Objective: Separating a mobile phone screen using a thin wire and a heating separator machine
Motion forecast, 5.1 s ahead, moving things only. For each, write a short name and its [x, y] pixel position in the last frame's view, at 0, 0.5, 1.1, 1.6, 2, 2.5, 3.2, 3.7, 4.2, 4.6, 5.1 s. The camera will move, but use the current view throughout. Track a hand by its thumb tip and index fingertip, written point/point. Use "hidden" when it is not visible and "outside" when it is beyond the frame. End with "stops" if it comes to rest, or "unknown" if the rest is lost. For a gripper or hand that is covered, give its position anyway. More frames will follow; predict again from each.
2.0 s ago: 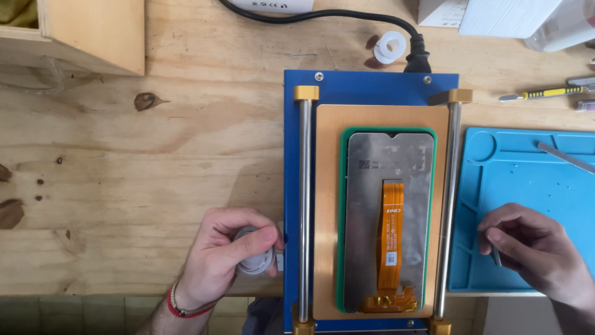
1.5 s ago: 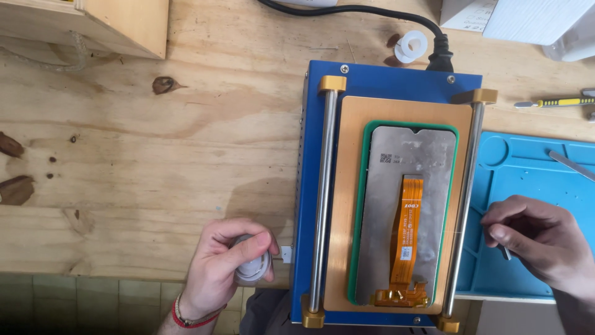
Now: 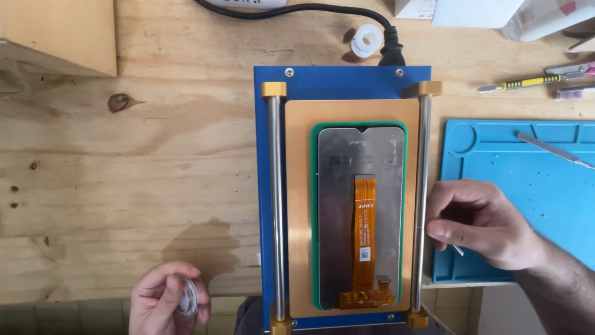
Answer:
white wire spool: [185, 297] [200, 272] [231, 270] [224, 260] [234, 273] [233, 277] [210, 306] [189, 318] [167, 313] [185, 298] [211, 286]
small metal rod wire handle: [456, 247] [465, 259] [466, 276] [469, 281] [474, 286] [479, 273] [460, 255] [458, 261] [460, 258] [459, 261] [466, 272]
thin cutting wire: hidden hidden hidden hidden [435, 259] [428, 252] [417, 243] hidden hidden hidden hidden
left hand: [174, 280]/[196, 274] [185, 255]/[198, 252] [231, 244]/[235, 240] [237, 255]/[243, 248] [235, 247]/[252, 256] [241, 249]/[252, 259] [213, 277]/[228, 285] [191, 291]/[207, 297] [151, 309]/[162, 275] [176, 285]/[177, 277] [204, 268]/[218, 263]
right hand: [431, 229]/[435, 235] [441, 238]/[443, 246] [451, 256]/[450, 266] [459, 261]/[457, 272] [466, 266]/[463, 275] [469, 251]/[468, 260] [447, 237]/[445, 244] [429, 241]/[439, 248] [426, 240]/[433, 249] [431, 243]/[436, 251] [443, 252]/[446, 261]

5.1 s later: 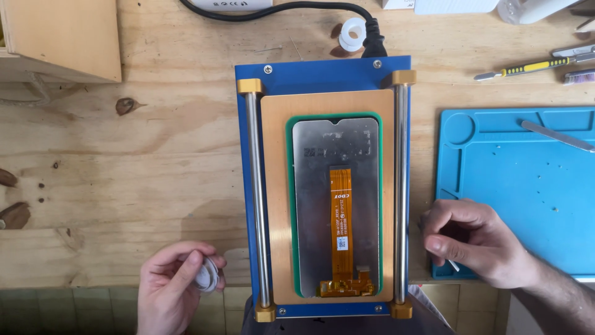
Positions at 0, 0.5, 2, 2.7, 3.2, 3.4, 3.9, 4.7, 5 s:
white wire spool: [205, 274] [220, 265] [212, 290] [188, 311] [178, 309] [177, 291] [196, 264] [217, 253] [217, 250]
small metal rod wire handle: [452, 263] [463, 275] [464, 253] [446, 258] [441, 260] [440, 260] [446, 267] [464, 281] [465, 282]
left hand: [198, 256]/[212, 252] [231, 252]/[236, 251] [223, 266]/[234, 280] [194, 284]/[206, 298] [173, 289]/[190, 295] [165, 275]/[186, 272] [180, 248]/[187, 247] [223, 241]/[232, 238] [229, 246]/[233, 240]
right hand: [429, 243]/[433, 253] [447, 255]/[450, 264] [448, 230]/[454, 242] [415, 238]/[426, 246] [407, 242]/[417, 252] [409, 240]/[420, 251] [422, 247]/[427, 257] [446, 260]/[447, 271] [448, 261]/[454, 274]

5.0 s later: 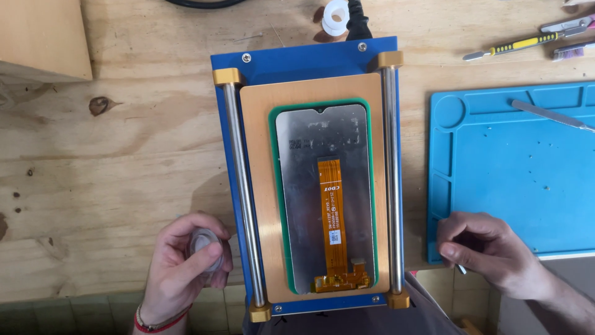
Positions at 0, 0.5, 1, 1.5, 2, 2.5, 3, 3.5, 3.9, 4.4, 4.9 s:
white wire spool: [205, 250] [208, 258] [209, 267] [203, 288] [193, 303] [172, 316] [156, 309] [166, 284] [181, 276] [183, 269] [184, 269]
small metal rod wire handle: [460, 267] [464, 271] [497, 267] [489, 254] [468, 248] [448, 259] [433, 269] [440, 281] [462, 286] [482, 272] [466, 300]
left hand: [218, 246]/[222, 239] [224, 247]/[224, 254] [225, 252]/[227, 263] [218, 264]/[222, 276] [204, 279]/[211, 292] [180, 292]/[189, 303] [148, 290]/[167, 290] [155, 273]/[158, 266] [170, 261]/[171, 260] [174, 255]/[175, 249] [174, 255]/[176, 249]
right hand: [443, 247]/[449, 259] [452, 252]/[456, 264] [484, 247]/[463, 237] [468, 232]/[469, 239] [444, 226]/[447, 237] [415, 241]/[425, 251] [401, 248]/[410, 259] [418, 257]/[424, 268] [440, 259]/[442, 271] [458, 243]/[454, 255] [439, 275]/[445, 286]

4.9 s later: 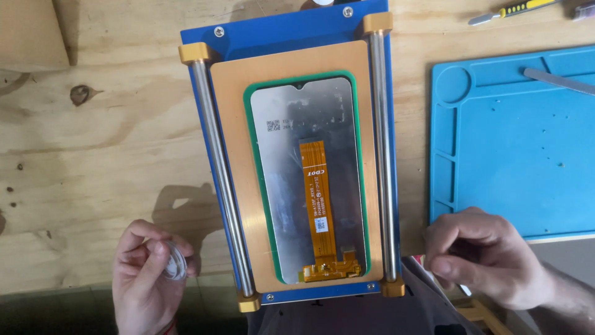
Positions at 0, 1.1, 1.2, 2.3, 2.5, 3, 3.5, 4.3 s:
white wire spool: [173, 261] [190, 254] [194, 256] [193, 256] [195, 260] [195, 281] [171, 300] [175, 326]
small metal rod wire handle: [463, 288] [470, 306] [475, 305] outside [489, 312] [524, 272] [502, 250] [484, 244]
thin cutting wire: hidden hidden hidden [431, 285] [436, 277] [435, 244] [410, 236] [401, 234]
left hand: [162, 246]/[164, 241] [194, 245]/[208, 241] [200, 242]/[210, 245] [197, 249]/[211, 245] [204, 246]/[212, 251] [206, 259]/[213, 267] [180, 278]/[191, 287] [177, 303]/[197, 309]
right hand: [434, 263]/[441, 274] [458, 286]/[453, 294] [468, 283]/[463, 293] [468, 320]/[467, 330] [480, 292]/[475, 300] [509, 236]/[502, 247] [482, 213]/[483, 229] [461, 210]/[463, 222]

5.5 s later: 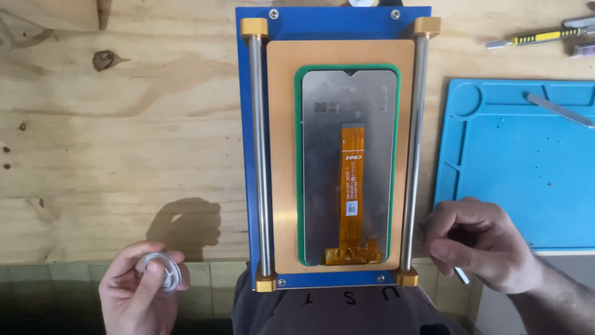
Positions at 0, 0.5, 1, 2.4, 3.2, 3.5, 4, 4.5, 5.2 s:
white wire spool: [162, 272] [179, 252] [182, 248] [215, 250] [209, 286] [198, 293] [169, 310] [156, 284] [196, 257]
small metal rod wire handle: [460, 273] [500, 281] [477, 305] [516, 314] [523, 265] [504, 254] [469, 253] [455, 261] [478, 274]
thin cutting wire: hidden hidden hidden [459, 274] [448, 240] [439, 234] hidden hidden [427, 247]
left hand: [157, 267]/[160, 248] [175, 245]/[178, 227] [178, 241]/[182, 222] [225, 236]/[232, 237] [218, 263]/[226, 268] [206, 270]/[211, 275] [174, 286]/[187, 293] [138, 275]/[155, 261] [190, 246]/[200, 232]
right hand: [432, 245]/[438, 258] [473, 249]/[468, 264] [455, 278]/[453, 291] [502, 288]/[495, 297] [502, 230]/[497, 244] [478, 218]/[485, 240] [437, 228]/[445, 239] [425, 238]/[431, 248] [454, 246]/[456, 259]

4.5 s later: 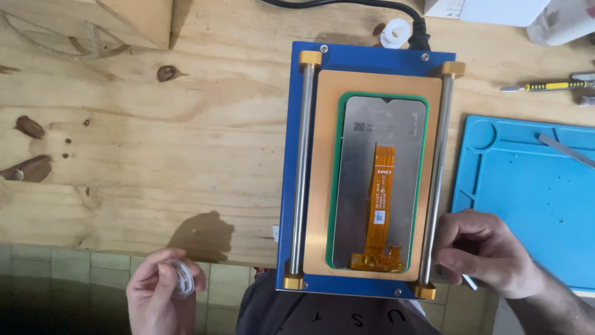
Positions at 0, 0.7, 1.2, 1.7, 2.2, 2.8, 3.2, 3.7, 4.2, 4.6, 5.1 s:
white wire spool: [180, 278] [224, 254] [235, 253] [237, 251] [221, 277] [186, 304] [170, 309] [183, 272] [203, 251] [211, 240] [211, 238]
small metal rod wire handle: [469, 280] [491, 296] [508, 327] [520, 313] [521, 282] [479, 279] [468, 282] [474, 295] [493, 309] [535, 307] outside
thin cutting wire: hidden [443, 264] [453, 285] [459, 272] [452, 252] hidden hidden hidden [442, 271] hidden hidden
left hand: [166, 267]/[181, 256] [220, 243]/[230, 231] [248, 241]/[253, 242] [252, 237]/[255, 246] [234, 255]/[238, 263] [195, 282]/[201, 289] [173, 287]/[186, 293] [180, 265]/[187, 250] [199, 240]/[209, 232] [202, 229]/[209, 226] [207, 220]/[212, 221]
right hand: [440, 255]/[445, 267] [468, 267]/[469, 281] [487, 295]/[487, 310] [504, 279]/[501, 293] [498, 247]/[498, 263] [451, 247]/[460, 264] [436, 255]/[441, 265] [445, 265]/[449, 278] [464, 278]/[466, 294] [517, 276]/[498, 287] [475, 316]/[470, 330]

